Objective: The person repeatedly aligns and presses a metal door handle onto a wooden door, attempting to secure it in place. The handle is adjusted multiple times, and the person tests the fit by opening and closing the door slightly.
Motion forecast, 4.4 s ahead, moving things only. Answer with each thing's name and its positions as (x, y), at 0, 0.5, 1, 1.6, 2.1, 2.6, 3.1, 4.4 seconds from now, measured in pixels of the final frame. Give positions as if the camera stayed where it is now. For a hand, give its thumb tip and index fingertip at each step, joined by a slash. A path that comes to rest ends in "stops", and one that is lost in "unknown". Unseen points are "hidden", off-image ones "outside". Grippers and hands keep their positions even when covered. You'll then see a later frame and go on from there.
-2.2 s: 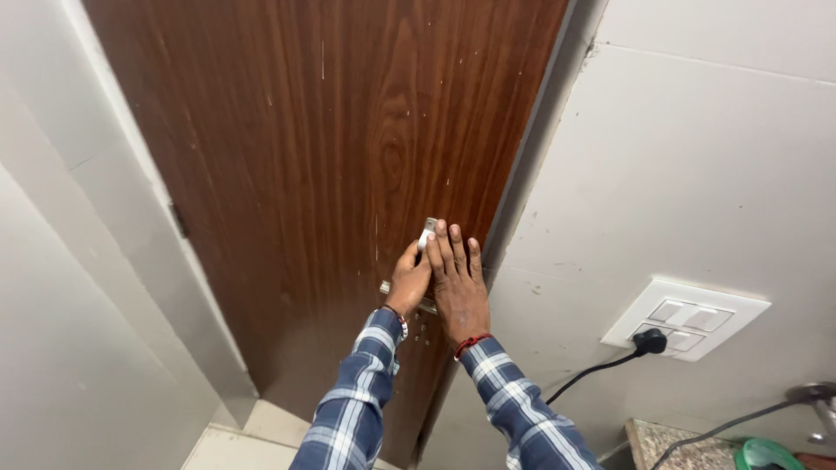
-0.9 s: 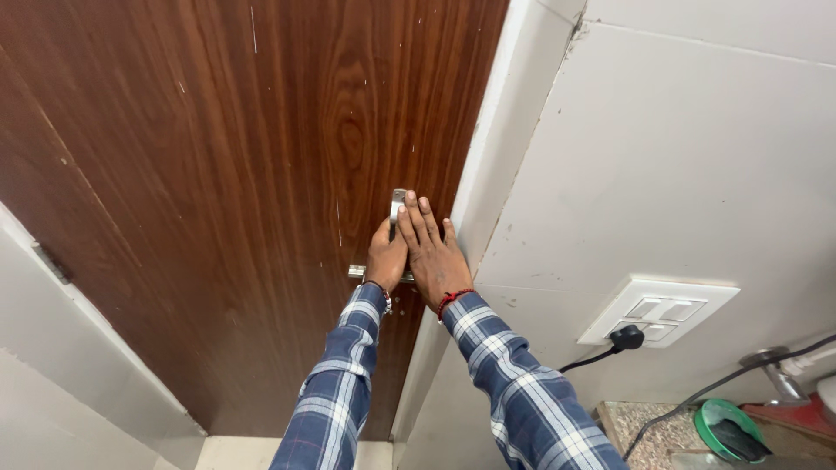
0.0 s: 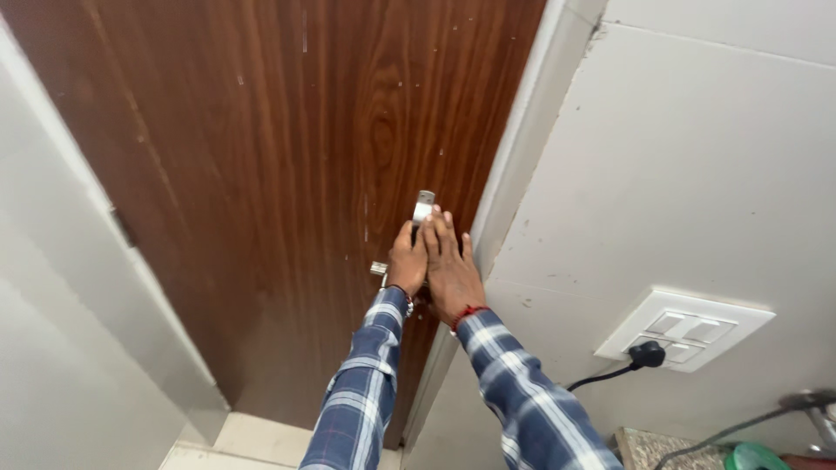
brown wooden door with metal handles: (300, 183) (307, 227) (285, 256) (31, 358) outside outside outside outside
left hand: (422, 226)/(424, 224) (402, 288)/(393, 290) (315, 401)/(300, 377) outside outside unknown
right hand: (427, 296)/(431, 223) (380, 376)/(408, 317) outside/(327, 462) outside/(135, 448) outside outside outside outside

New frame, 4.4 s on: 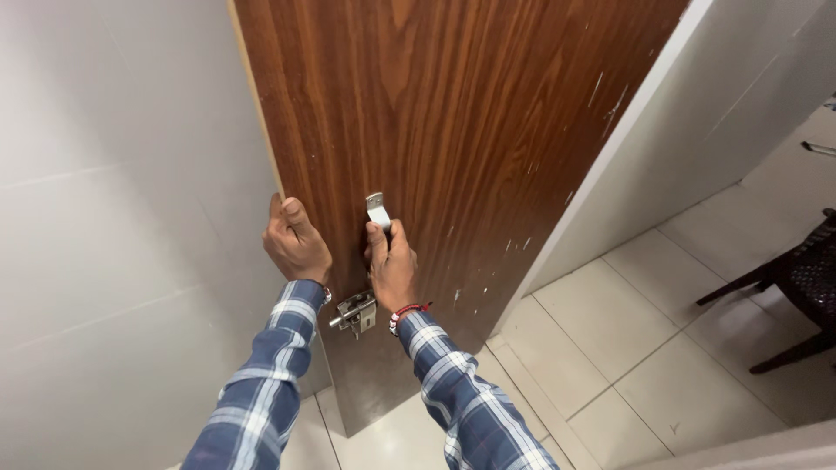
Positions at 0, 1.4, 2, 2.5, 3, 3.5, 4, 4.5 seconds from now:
brown wooden door with metal handles: (444, 163) (733, 308) (816, 316) (817, 270) (799, 253) (797, 255) (792, 246) (803, 247)
left hand: (291, 198)/(300, 222) (698, 384)/(680, 343) outside/(816, 393) outside outside outside outside outside
right hand: (371, 223)/(374, 242) (727, 406)/(687, 372) outside outside (834, 451)/outside (821, 434)/outside (813, 436)/outside (788, 460)/outside

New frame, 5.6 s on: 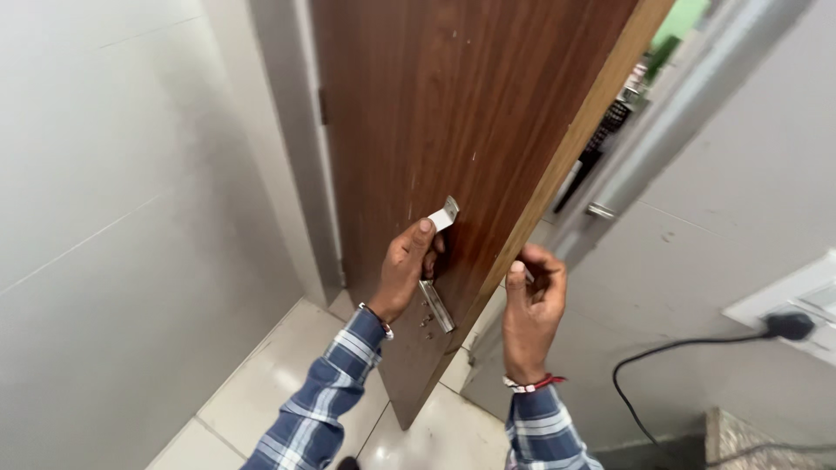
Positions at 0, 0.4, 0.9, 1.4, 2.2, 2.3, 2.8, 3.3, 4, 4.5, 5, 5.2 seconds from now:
brown wooden door with metal handles: (444, 163) (349, 163) (146, 147) (82, 101) (87, 112) (81, 108) (89, 106) (95, 111) (131, 168) (221, 204) (397, 172) (427, 152)
left hand: (424, 223)/(438, 253) (275, 250)/(319, 266) (158, 266)/(147, 241) outside/(21, 265) (30, 321)/(25, 328) (67, 315)/(45, 315) (132, 308)/(118, 300) outside (21, 252)/(56, 238) (200, 287)/(201, 270) (347, 252)/(362, 269) (413, 241)/(419, 256)
right hand: (516, 269)/(526, 255) (370, 259)/(365, 241) (172, 251)/(164, 212) (30, 201)/(27, 159) (35, 207)/(22, 156) (38, 207)/(22, 157) (49, 205)/(33, 154) (47, 213)/(36, 156) (122, 261)/(103, 205) (265, 276)/(256, 223) (405, 279)/(418, 238) (455, 288)/(459, 265)

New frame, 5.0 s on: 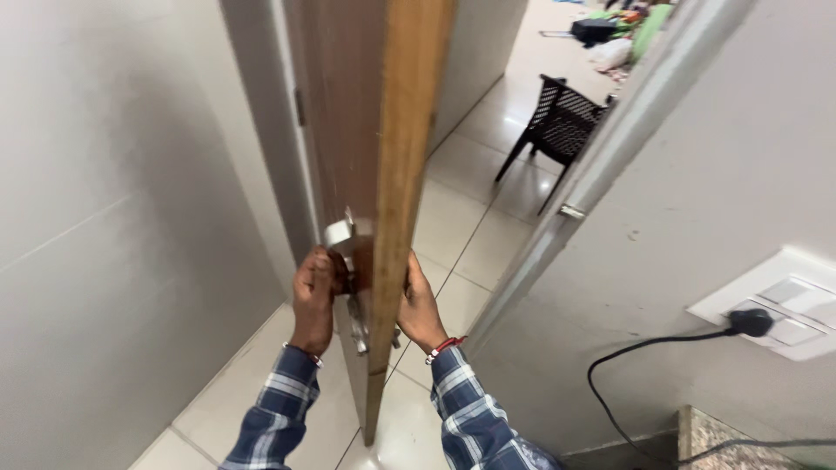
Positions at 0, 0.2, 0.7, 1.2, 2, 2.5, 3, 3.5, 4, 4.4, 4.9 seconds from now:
brown wooden door with metal handles: (372, 176) (404, 157) (449, 132) (466, 89) (468, 88) (473, 88) (476, 96) (463, 105) (453, 109) (435, 150) (383, 162)
left hand: (320, 257)/(336, 274) (388, 245)/(396, 261) (481, 222)/(485, 230) (525, 174)/(528, 180) (563, 172)/(541, 179) (566, 164)/(554, 168) (545, 158)/(542, 183) (531, 184)/(537, 177) (513, 207)/(512, 204) (457, 230)/(463, 221) (333, 269)/(334, 244)
right hand: (382, 284)/(395, 243) (434, 293)/(437, 270) (499, 286)/(529, 270) (492, 287)/(508, 279) (506, 251)/(536, 226) (477, 300)/(499, 286) (454, 332)/(465, 322) (438, 364)/(444, 352) (460, 365)/(464, 348) (523, 311)/(522, 298) (419, 261)/(427, 228)

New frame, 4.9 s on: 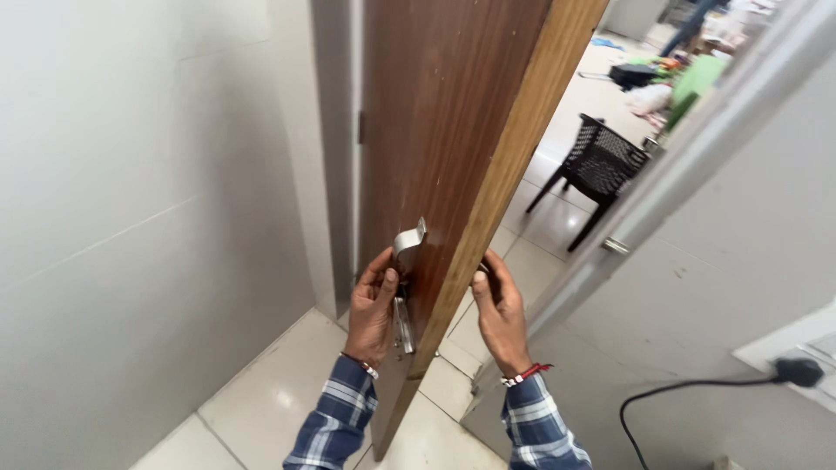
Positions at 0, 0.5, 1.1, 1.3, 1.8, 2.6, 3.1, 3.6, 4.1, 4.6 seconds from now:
brown wooden door with metal handles: (451, 183) (317, 178) (191, 132) (150, 118) (153, 112) (180, 104) (188, 106) (179, 103) (171, 116) (177, 118)
left hand: (394, 274)/(395, 252) (270, 279)/(282, 259) (78, 229)/(54, 206) (25, 182)/outside outside outside outside outside outside (17, 173)/outside
right hand: (475, 276)/(482, 247) (346, 249)/(336, 240) (223, 229)/(223, 252) (184, 212)/(183, 222) (129, 215)/(129, 205) (124, 206)/(127, 198) (119, 201)/(123, 197) (120, 202)/(124, 197) (118, 200)/(123, 196) (158, 229)/(163, 216)

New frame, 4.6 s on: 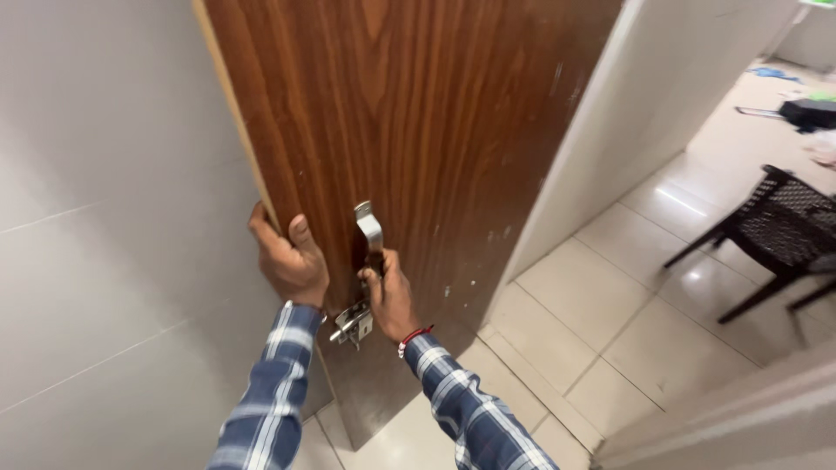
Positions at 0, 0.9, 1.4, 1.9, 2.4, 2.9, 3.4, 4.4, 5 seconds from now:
brown wooden door with metal handles: (411, 170) (665, 268) (788, 303) (782, 317) (749, 288) (721, 250) (710, 242) (726, 252) (755, 291)
left hand: (302, 218)/(265, 200) (618, 344)/(608, 335) (761, 361)/(735, 371) outside outside outside outside outside outside/(826, 347)
right hand: (370, 267)/(373, 255) (620, 375)/(615, 346) outside outside outside outside outside outside outside

